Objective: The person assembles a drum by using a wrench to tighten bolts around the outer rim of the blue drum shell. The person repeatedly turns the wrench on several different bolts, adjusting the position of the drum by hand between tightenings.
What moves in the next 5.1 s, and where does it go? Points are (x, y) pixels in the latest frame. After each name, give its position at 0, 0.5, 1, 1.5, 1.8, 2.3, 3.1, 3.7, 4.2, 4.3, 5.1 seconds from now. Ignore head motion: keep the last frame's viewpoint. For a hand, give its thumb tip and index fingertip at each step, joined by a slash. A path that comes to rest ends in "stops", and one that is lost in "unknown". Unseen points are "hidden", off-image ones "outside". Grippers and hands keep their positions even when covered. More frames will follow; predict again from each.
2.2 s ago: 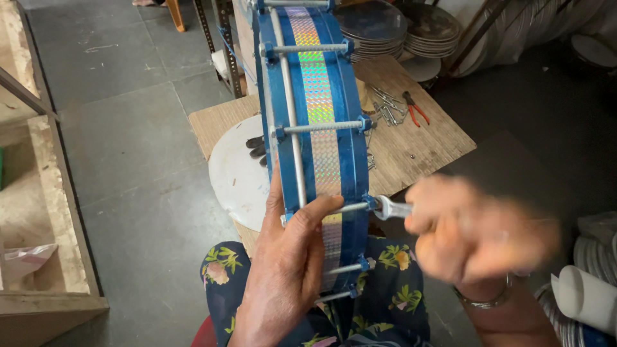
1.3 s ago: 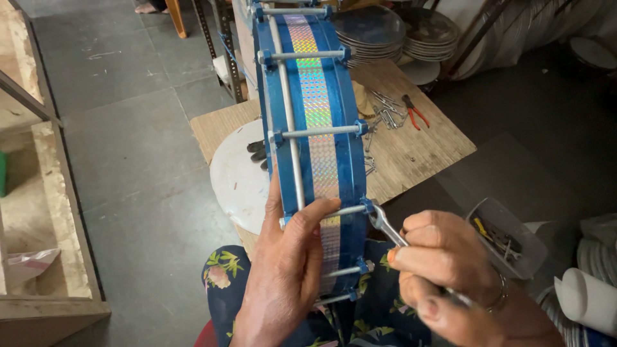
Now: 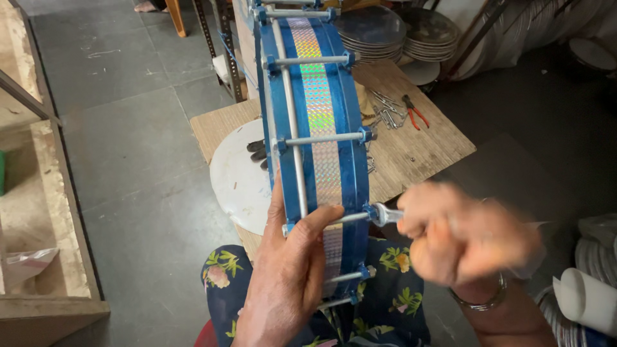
silver open-end wrench: (424, 220) (459, 187) (427, 265) (376, 168) (436, 236) (375, 194) (390, 160) (438, 254) (375, 185) (379, 186) (418, 196)
left hand: (312, 240)/(337, 209) (307, 247)/(335, 209) (314, 240)/(338, 207) (306, 239)/(322, 183) (309, 239)/(320, 184) (308, 242)/(326, 190) (307, 243)/(322, 188) (305, 246)/(322, 189) (307, 243)/(322, 189) (307, 246)/(322, 191) (307, 252)/(324, 208)
right hand: (441, 210)/(456, 200) (495, 172)/(499, 152) (417, 293)/(427, 283) (373, 117)/(362, 107) (476, 250)/(512, 252) (351, 140)/(334, 131) (390, 115)/(381, 118) (446, 287)/(463, 264) (365, 140)/(353, 130) (349, 156)/(332, 155) (435, 174)/(438, 157)

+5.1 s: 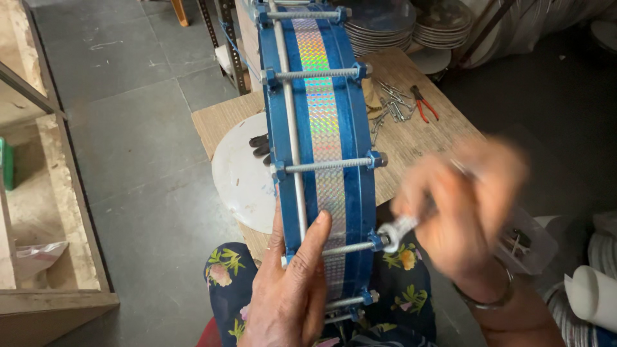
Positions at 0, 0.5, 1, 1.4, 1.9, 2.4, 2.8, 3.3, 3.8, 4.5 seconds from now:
blue drum with holographic stripe: (321, 166) (323, 168) (324, 170) (324, 165) (326, 168) (325, 170) (326, 173) (326, 171) (328, 170) (338, 184)
silver open-end wrench: (429, 202) (474, 232) (432, 207) (430, 165) (444, 222) (444, 174) (456, 291) (447, 261) (381, 212) (517, 194)
left hand: (310, 260)/(328, 216) (309, 262)/(332, 218) (315, 262)/(336, 218) (314, 260)/(332, 208) (317, 261)/(337, 211) (316, 259)/(333, 210) (315, 269)/(335, 219) (318, 267)/(337, 218) (320, 257)/(326, 204) (323, 208)/(271, 145)
right hand: (448, 178)/(452, 160) (519, 224)/(548, 207) (454, 184)/(462, 168) (446, 121)/(443, 112) (456, 186)/(456, 182) (468, 130)/(461, 119) (450, 302)/(422, 287) (429, 254)/(451, 278) (367, 181)/(339, 179) (556, 165)/(578, 147)

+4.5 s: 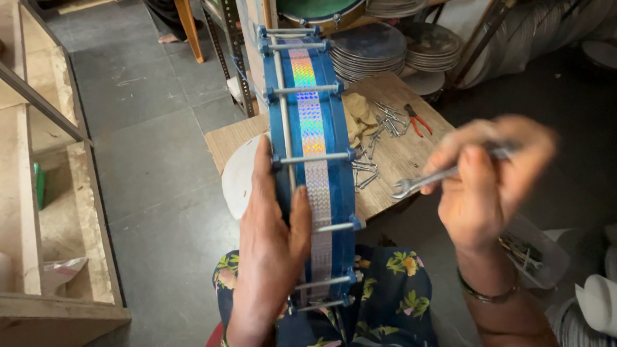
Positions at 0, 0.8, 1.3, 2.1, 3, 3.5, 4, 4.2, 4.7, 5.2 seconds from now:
silver open-end wrench: (451, 172) (400, 179) (360, 167) (356, 206) (385, 234) (356, 180) (364, 224) (375, 233) (374, 135) (369, 221)
left hand: (302, 189)/(258, 137) (302, 223)/(258, 179) (302, 241)/(257, 203) (296, 241)/(250, 205) (296, 239)/(252, 201) (295, 237)/(251, 199) (292, 226)/(251, 189) (294, 234)/(254, 195) (292, 243)/(251, 203) (288, 226)/(247, 186)
right hand: (475, 146)/(490, 132) (391, 177)/(398, 180) (354, 131)/(340, 120) (360, 198)/(329, 197) (406, 288)/(409, 280) (347, 135)/(342, 130) (359, 273)/(364, 259) (379, 312)/(370, 273) (378, 56)/(373, 48) (381, 257)/(386, 247)

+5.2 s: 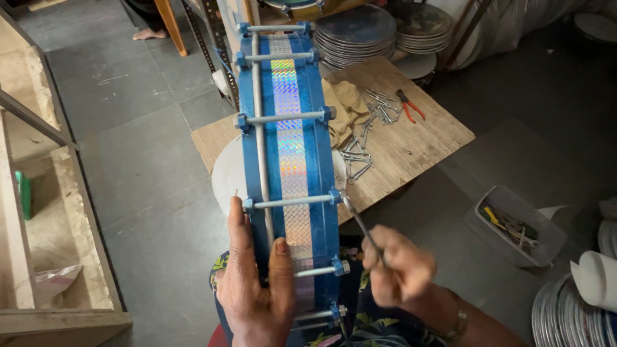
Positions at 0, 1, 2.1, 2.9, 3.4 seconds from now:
silver open-end wrench: (364, 229) (352, 209) (338, 195) hidden hidden
left hand: (277, 242)/(230, 202) (280, 244)/(231, 205) (279, 250)/(229, 215) (276, 244)/(228, 214) (269, 212)/(220, 176)
right hand: (379, 268)/(384, 257) (369, 203)/(360, 197) (305, 191)/(303, 160) (361, 202)/(355, 204) (335, 280)/(336, 281)

